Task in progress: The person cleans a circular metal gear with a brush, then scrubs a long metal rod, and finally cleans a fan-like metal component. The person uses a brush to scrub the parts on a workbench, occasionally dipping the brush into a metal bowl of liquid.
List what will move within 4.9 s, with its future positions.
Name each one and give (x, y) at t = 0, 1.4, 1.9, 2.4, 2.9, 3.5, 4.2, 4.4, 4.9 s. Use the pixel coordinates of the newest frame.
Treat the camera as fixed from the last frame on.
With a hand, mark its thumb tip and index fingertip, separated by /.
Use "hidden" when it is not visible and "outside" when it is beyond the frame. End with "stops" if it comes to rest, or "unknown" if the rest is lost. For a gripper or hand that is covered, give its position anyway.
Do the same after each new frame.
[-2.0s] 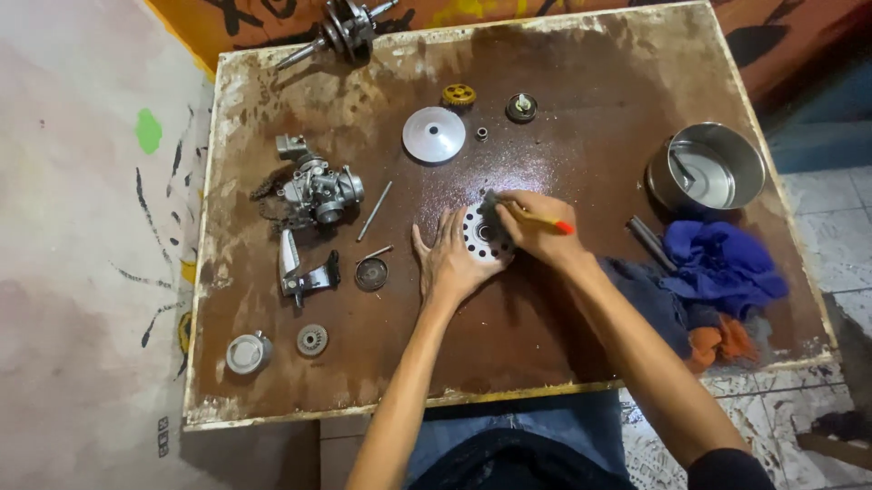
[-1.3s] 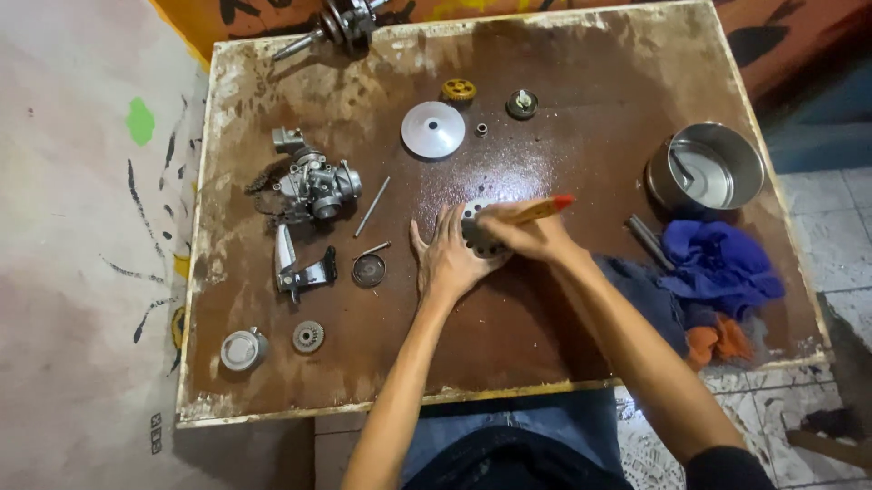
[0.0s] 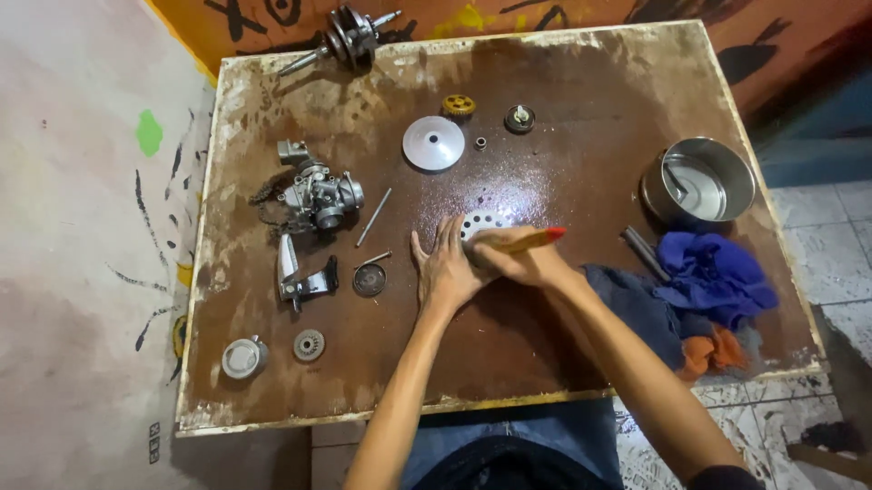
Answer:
yellow brush with red tip: (518, 244) (546, 238) (549, 236) (551, 233) (543, 235) (540, 242) (539, 236) (526, 243) (509, 241)
right hand: (482, 249)/(472, 238) (515, 226)/(514, 216) (517, 224)/(514, 217) (517, 223)/(515, 216) (510, 222)/(506, 216) (504, 237)/(502, 225) (504, 227)/(499, 222) (491, 246)/(483, 236) (475, 246)/(470, 233)

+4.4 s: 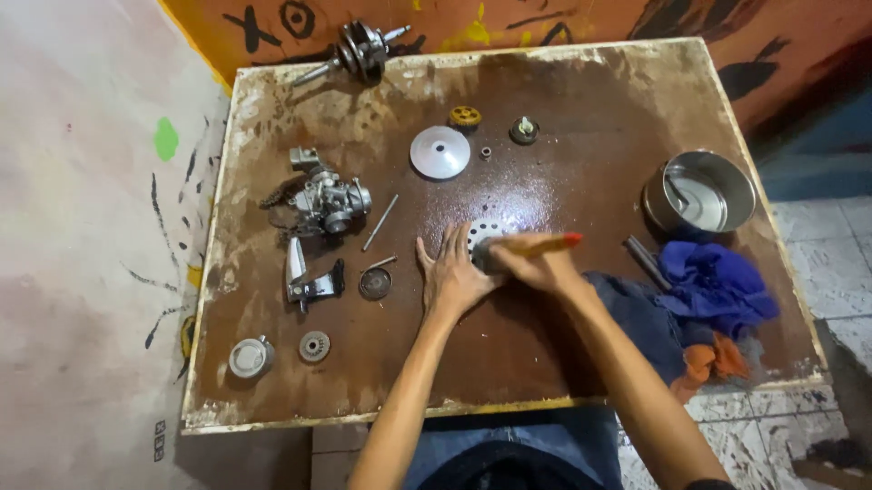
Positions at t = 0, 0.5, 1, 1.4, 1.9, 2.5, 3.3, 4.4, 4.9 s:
yellow brush with red tip: (531, 248) (514, 245) (517, 247) (524, 223) (539, 236) (758, 192) (545, 233) (526, 237) (515, 226)
right hand: (497, 250)/(488, 240) (480, 249)/(476, 237) (480, 249)/(476, 236) (497, 213)/(495, 203) (506, 226)/(501, 219) (724, 171)/(732, 168) (512, 229)/(511, 221) (496, 236)/(493, 226) (485, 226)/(484, 215)

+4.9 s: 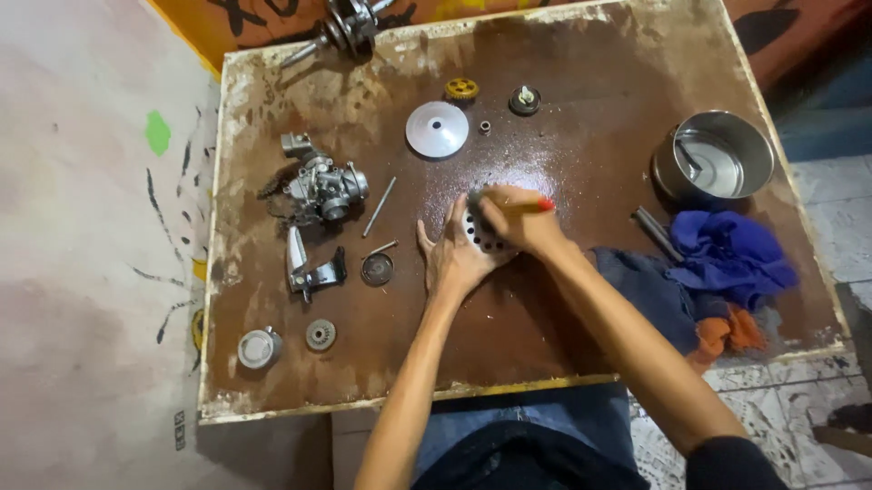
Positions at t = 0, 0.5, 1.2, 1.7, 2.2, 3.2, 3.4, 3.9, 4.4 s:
yellow brush with red tip: (514, 206) (544, 217) (560, 214) (526, 204) (522, 212) (547, 235) (538, 236) (548, 238) (551, 231)
left hand: (514, 253)/(457, 192) (511, 255)/(458, 194) (511, 253)/(462, 197) (513, 257)/(457, 199) (513, 253)/(455, 197) (507, 257)/(465, 202) (507, 256)/(463, 200) (509, 259)/(483, 206) (506, 261)/(490, 222)
right hand: (482, 206)/(482, 195) (509, 221)/(505, 211) (518, 214)/(512, 206) (490, 208)/(489, 195) (483, 215)/(479, 204) (509, 229)/(504, 220) (509, 223)/(503, 210) (517, 223)/(511, 210) (520, 221)/(515, 210)

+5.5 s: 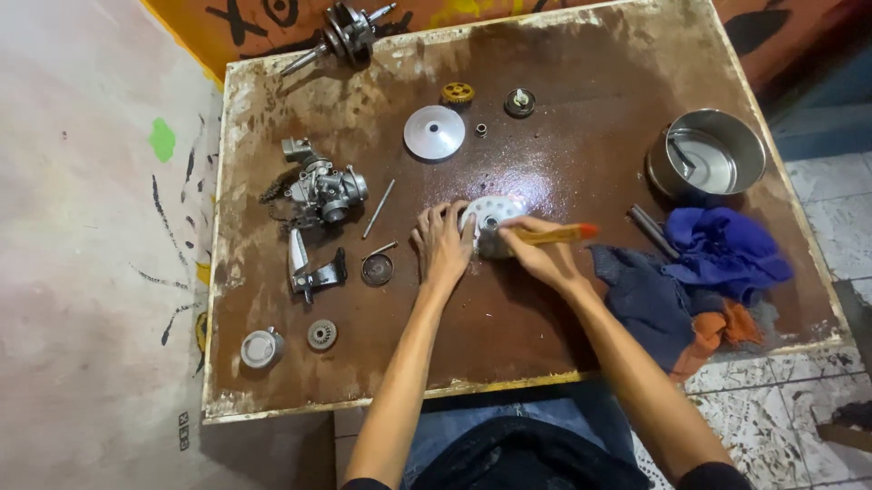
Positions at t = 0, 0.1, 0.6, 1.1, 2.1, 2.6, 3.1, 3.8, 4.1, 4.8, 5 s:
yellow brush with red tip: (542, 237) (545, 242) (558, 217) (561, 228) (543, 224) (542, 208) (549, 208) (536, 213) (540, 212) (527, 206) (528, 210)
large perforated metal gear: (492, 222) (502, 210) (493, 209) (474, 223) (481, 234) (484, 237) (484, 230) (482, 235) stops
left hand: (475, 220)/(462, 207) (476, 223)/(466, 211) (504, 246)/(489, 210) (489, 237)/(465, 215) (492, 245)/(469, 212) (493, 250)/(469, 212) (492, 242)/(463, 204) (493, 248)/(466, 210) stops
right hand: (500, 237)/(496, 228) (505, 236)/(502, 228) (530, 198)/(528, 191) (524, 220)/(519, 210) (510, 214)/(506, 214) (510, 212)/(506, 216) (510, 212)/(503, 215) (505, 220)/(500, 218) stops

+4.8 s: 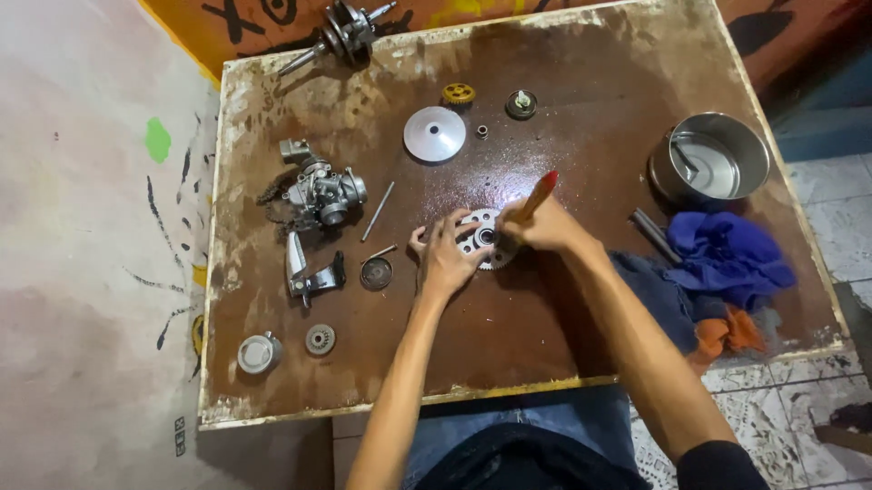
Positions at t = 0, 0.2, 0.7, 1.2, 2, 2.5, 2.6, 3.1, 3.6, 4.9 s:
yellow brush with red tip: (529, 207) (530, 211) (526, 213) (528, 210) (534, 203) (529, 226) (518, 234) (444, 248) (475, 247) (654, 204)
large perforated metal gear: (485, 237) (485, 239) (486, 240) (488, 239) (481, 236) (472, 233) (458, 242) (367, 259) (382, 264) (382, 264)
long metal rod: (379, 211) (379, 211) (379, 211) (379, 211) (379, 211) (379, 211) (379, 211) (379, 211) (394, 198) (479, 199)
left hand: (494, 251)/(465, 208) (496, 252)/(464, 209) (493, 251)/(469, 213) (496, 254)/(471, 211) (489, 247)/(472, 213) (484, 244)/(476, 223) (473, 249)/(465, 223) (394, 279)/(384, 242) (401, 231)/(392, 212) (470, 210)/(468, 191)
right hand: (502, 219)/(498, 218) (505, 218)/(500, 216) (503, 210)/(500, 203) (507, 213)/(501, 214) (503, 212)/(497, 212) (496, 227)/(492, 221) (482, 231)/(477, 224) (405, 251)/(401, 245) (439, 240)/(433, 233) (616, 172)/(612, 180)

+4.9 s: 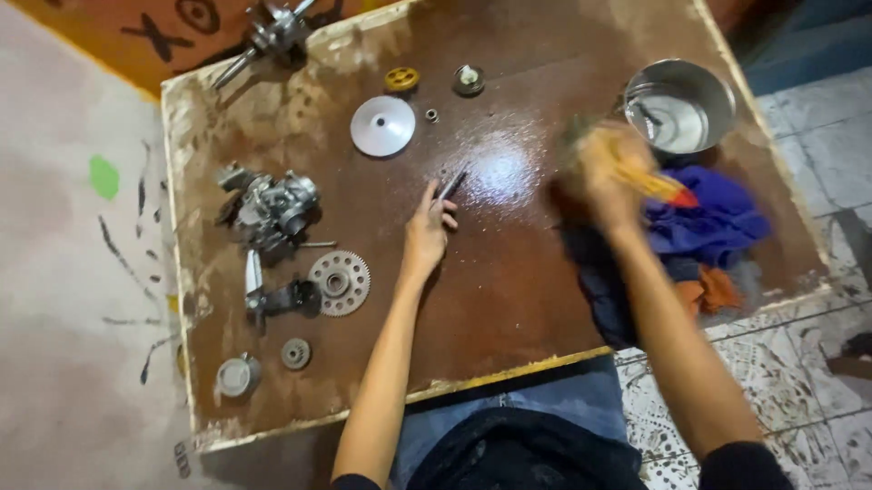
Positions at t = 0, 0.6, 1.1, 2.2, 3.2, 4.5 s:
yellow brush with red tip: (631, 171) (504, 222) (509, 215) (526, 204) (514, 209) (512, 213)
long metal rod: (448, 189) (452, 201) (448, 208) (459, 200) (452, 206) (453, 208)
left hand: (439, 203)/(435, 183) (441, 204)/(448, 212) (442, 210)/(445, 214) (444, 214)/(452, 224) stops
right hand: (586, 142)/(583, 151) (475, 205)/(472, 189) (474, 203)/(470, 183) (479, 196)/(477, 180) (475, 200)/(472, 181) (472, 207)/(467, 184)

